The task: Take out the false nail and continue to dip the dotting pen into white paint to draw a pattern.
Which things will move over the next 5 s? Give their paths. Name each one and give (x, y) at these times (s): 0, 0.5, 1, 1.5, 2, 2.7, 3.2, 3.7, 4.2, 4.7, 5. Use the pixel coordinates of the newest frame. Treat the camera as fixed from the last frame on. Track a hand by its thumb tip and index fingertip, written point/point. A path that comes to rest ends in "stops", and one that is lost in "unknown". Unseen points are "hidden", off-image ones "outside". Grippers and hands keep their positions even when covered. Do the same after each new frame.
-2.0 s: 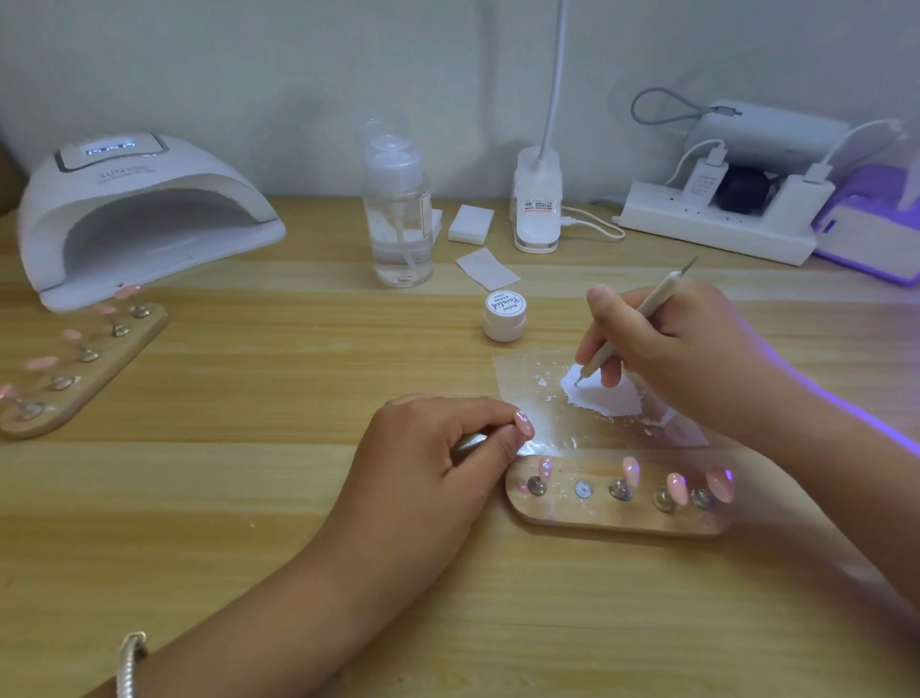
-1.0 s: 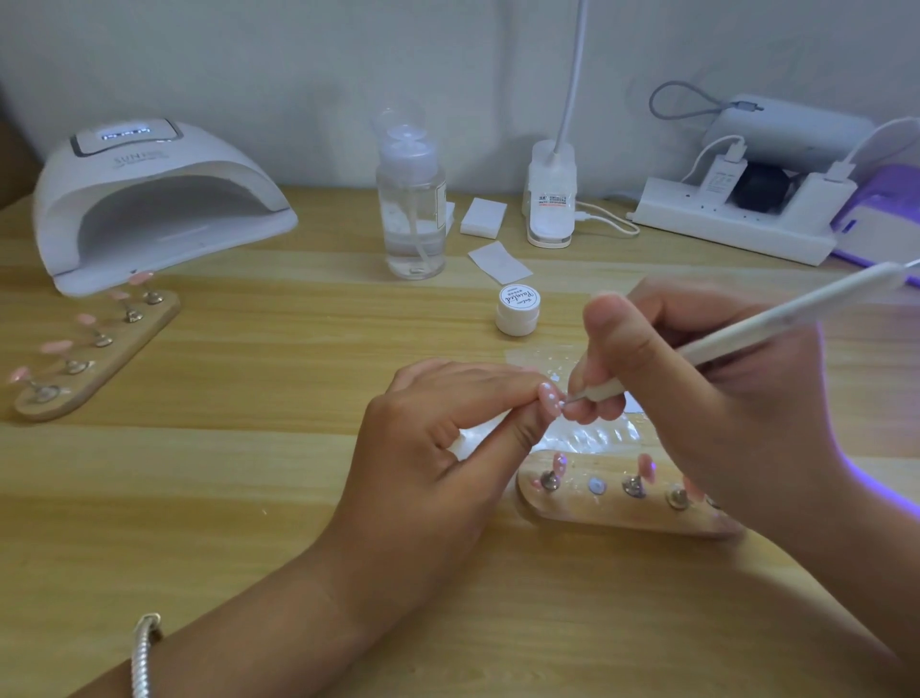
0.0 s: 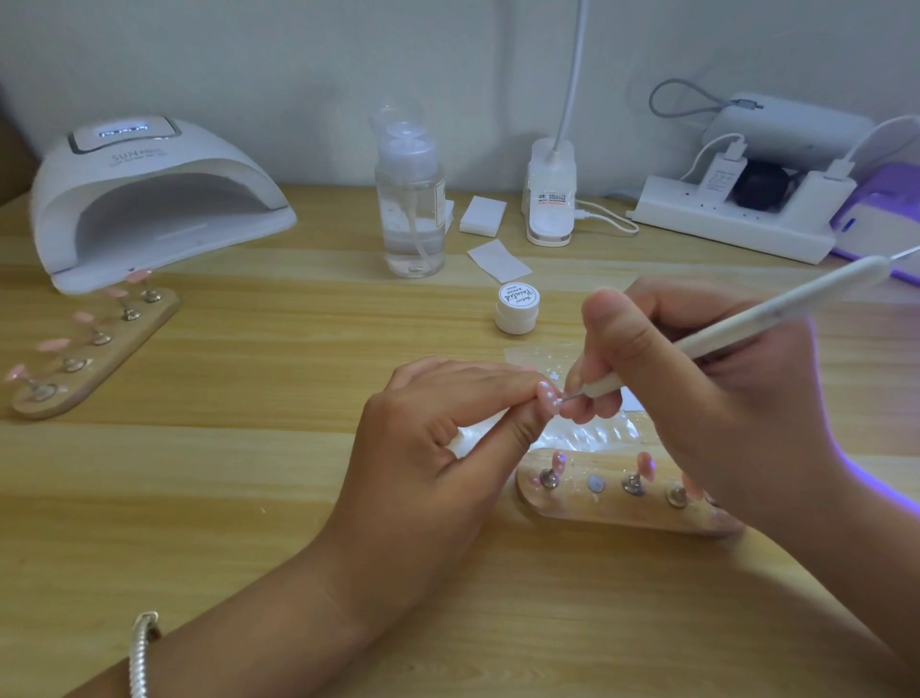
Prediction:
white dotting pen: (736, 328) (733, 329) (732, 329) (802, 254) (837, 315) (809, 226) (881, 350) (816, 466) (834, 290) (683, 414) (667, 436)
pink false nail with white dots on metal stand: (548, 397) (548, 398) (548, 398) (546, 397) (542, 387) (530, 380) (552, 400) (552, 407) (551, 403) (535, 387) (537, 388)
left hand: (547, 399)/(567, 395) (547, 397)/(570, 397) (547, 397)/(570, 397) (554, 396)/(575, 393) (545, 396)/(552, 385) (539, 378)/(556, 381) (560, 404)/(564, 404) (568, 409)/(572, 412) (569, 404)/(566, 411) (552, 392)/(553, 388) (551, 394)/(552, 391)
right hand: (596, 286)/(591, 370) (579, 301)/(582, 379) (576, 302)/(585, 378) (704, 172)/(681, 283) (654, 220)/(606, 283) (694, 186)/(705, 195) (774, 292)/(694, 301) (820, 437)/(787, 399) (826, 244)/outside (658, 426)/(662, 409) (640, 452)/(639, 428)

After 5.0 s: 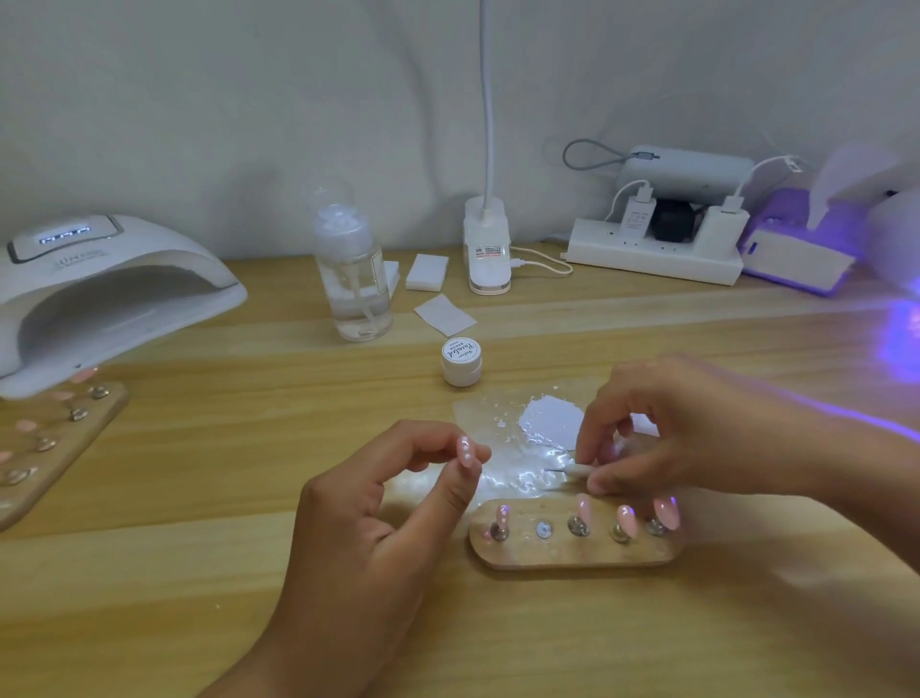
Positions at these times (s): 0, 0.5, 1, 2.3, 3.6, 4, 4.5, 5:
white dotting pen: (604, 472) (633, 472) (633, 472) (633, 472) hidden hidden hidden hidden
pink false nail with white dots on metal stand: (466, 452) (466, 452) (467, 453) (471, 455) (484, 468) stops
white lint-free wipe: (644, 425) (644, 425) (658, 412) (691, 386) (532, 449) stops
left hand: (476, 457)/(482, 451) (478, 458)/(484, 450) (480, 460)/(485, 454) (475, 459)/(487, 464) (492, 470)/(489, 462) stops
right hand: (581, 491)/(577, 469) (596, 460)/(597, 453) (660, 433)/(663, 419) (687, 369)/(682, 368) (503, 449)/(503, 449) stops

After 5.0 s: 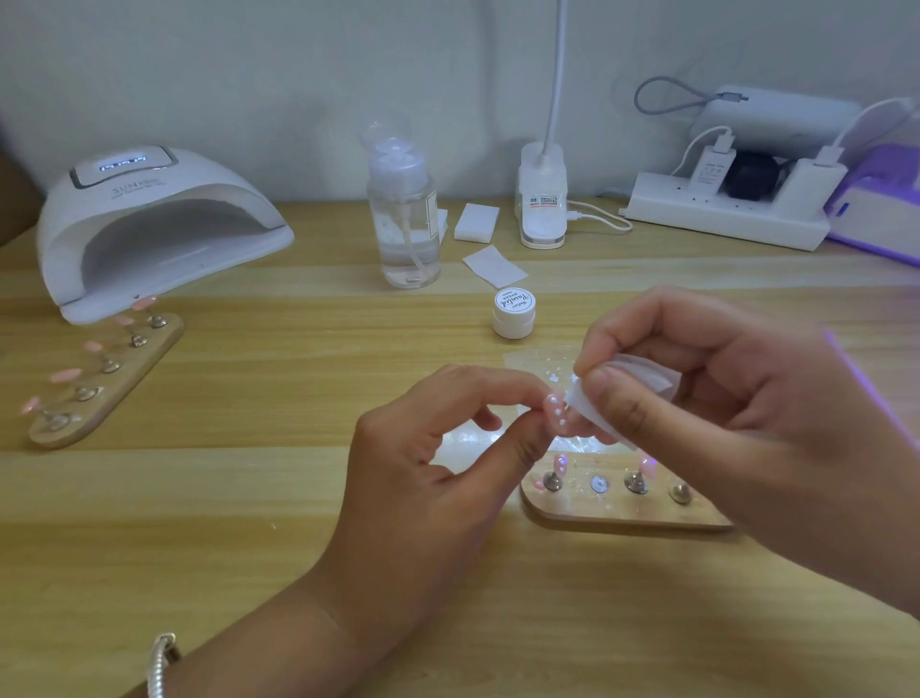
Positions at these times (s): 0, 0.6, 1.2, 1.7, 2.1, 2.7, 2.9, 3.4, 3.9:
white lint-free wipe: (625, 390) (625, 391) (626, 402) (628, 404) (619, 431) (613, 446) stops
left hand: (560, 418)/(560, 412) (557, 418)/(562, 413) (564, 416)/(566, 411) (562, 413)/(568, 405) (567, 412)/(574, 405) (567, 422)/(578, 415) stops
right hand: (586, 386)/(583, 383) (587, 391)/(585, 389) (581, 413)/(576, 419) (595, 413)/(610, 379) (598, 407)/(612, 395) (585, 445)/(594, 427) (591, 447)/(600, 433) (589, 450)/(598, 435) (590, 440)/(596, 423)

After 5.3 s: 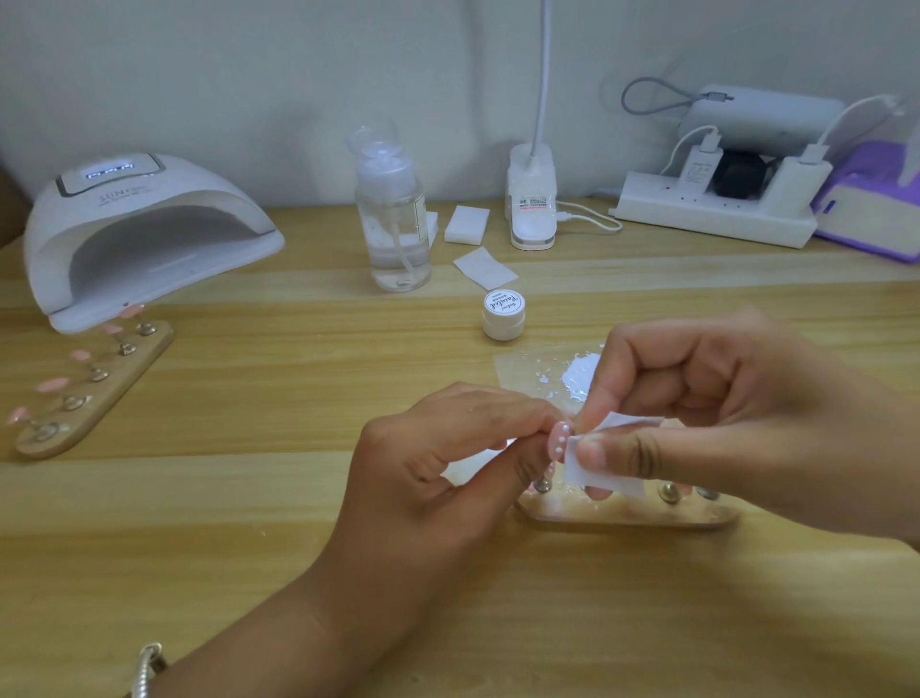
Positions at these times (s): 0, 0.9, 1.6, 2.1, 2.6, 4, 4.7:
white dotting pen: hidden hidden hidden (695, 433) (695, 433) (699, 372) (699, 268)
pink false nail with white dots on metal stand: (559, 440) (561, 441) (565, 445) (583, 454) (595, 479) stops
white lint-free wipe: (608, 453) (610, 453) (619, 449) (771, 310) (739, 346) (758, 345) (758, 345)
left hand: (555, 432)/(567, 427) (560, 436)/(568, 432) (567, 440)/(571, 432) (582, 465)/(586, 463) (612, 490)/(610, 481) (614, 498)/(611, 459) (603, 465)/(604, 455)
right hand: (580, 462)/(591, 449) (583, 459)/(594, 444) (593, 448)/(595, 429) (724, 307)/(760, 308) (713, 331)/(721, 337) (672, 380)/(690, 372) (695, 244)/(683, 243)

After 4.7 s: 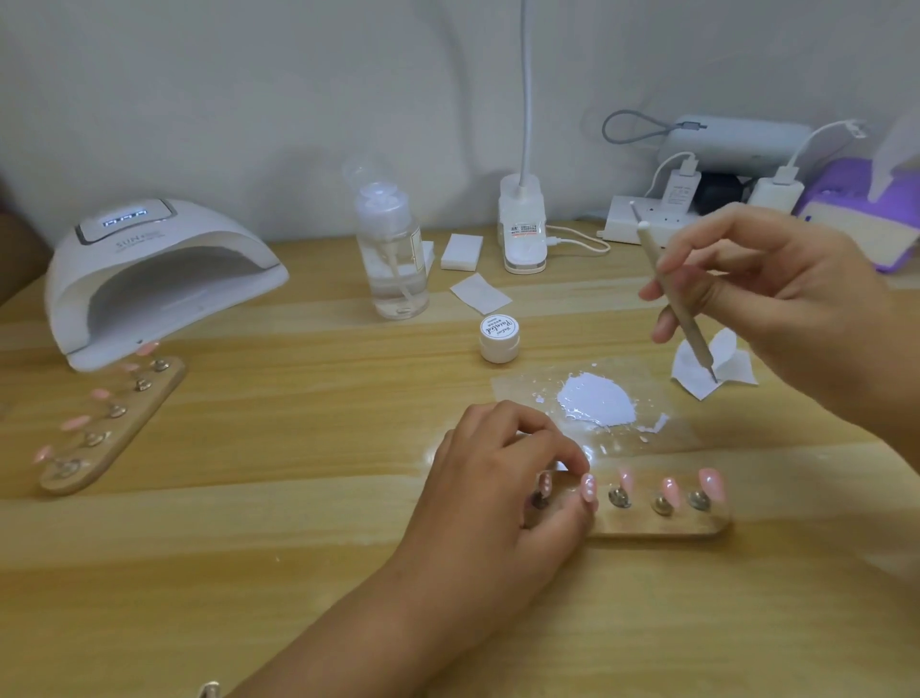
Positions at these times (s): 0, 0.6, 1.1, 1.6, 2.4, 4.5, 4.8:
white dotting pen: (674, 295) (685, 281) (645, 333) (661, 335) (689, 300) hidden (753, 396)
pink false nail on metal stand: (624, 485) (625, 484) (636, 501) (538, 434) (559, 442) hidden (601, 470)
left hand: (597, 482)/(598, 471) (639, 507)/(642, 477) (637, 491)/(635, 494) (556, 446)/(556, 442) (570, 455)/(572, 447) unknown
right hand: (671, 271)/(660, 271) (655, 279)/(637, 308) (620, 338)/(616, 366) (630, 338)/(624, 363) (650, 306)/(629, 310) unknown

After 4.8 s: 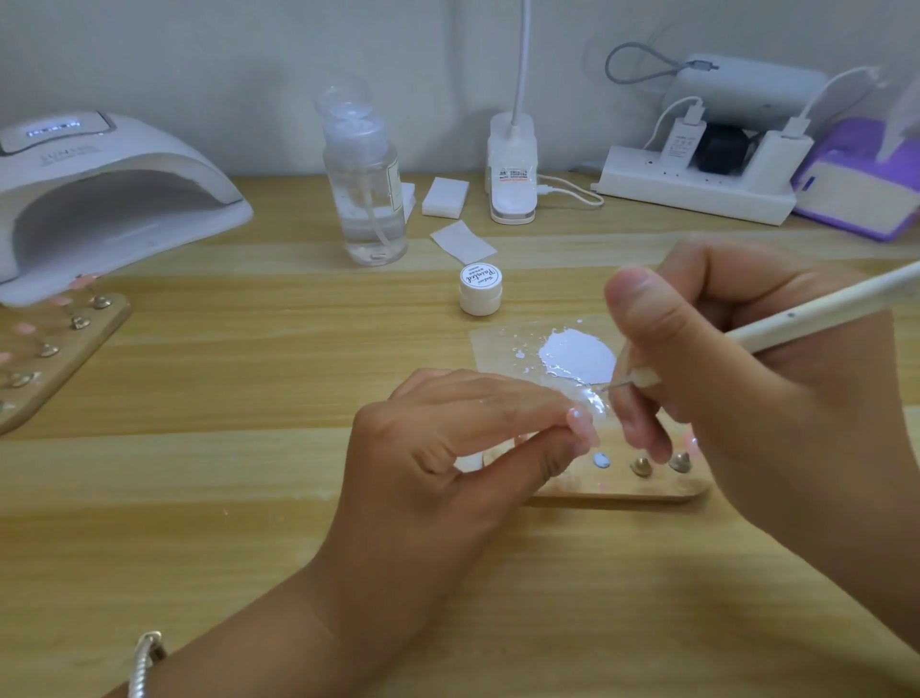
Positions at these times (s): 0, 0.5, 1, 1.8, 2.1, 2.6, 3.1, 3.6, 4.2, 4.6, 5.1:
white dotting pen: (776, 330) (713, 286) (668, 321) (798, 328) (786, 345) (782, 344) (780, 342) (824, 242) (670, 319) (721, 285) hidden
right hand: (598, 271)/(672, 375) (609, 267)/(623, 321) (610, 276)/(593, 335) (617, 282)/(657, 377) (589, 296)/(624, 392) (583, 312)/(612, 392) (578, 317)/(612, 394) (650, 194)/(680, 267) (590, 294)/(597, 350) (601, 275)/(613, 321) unknown

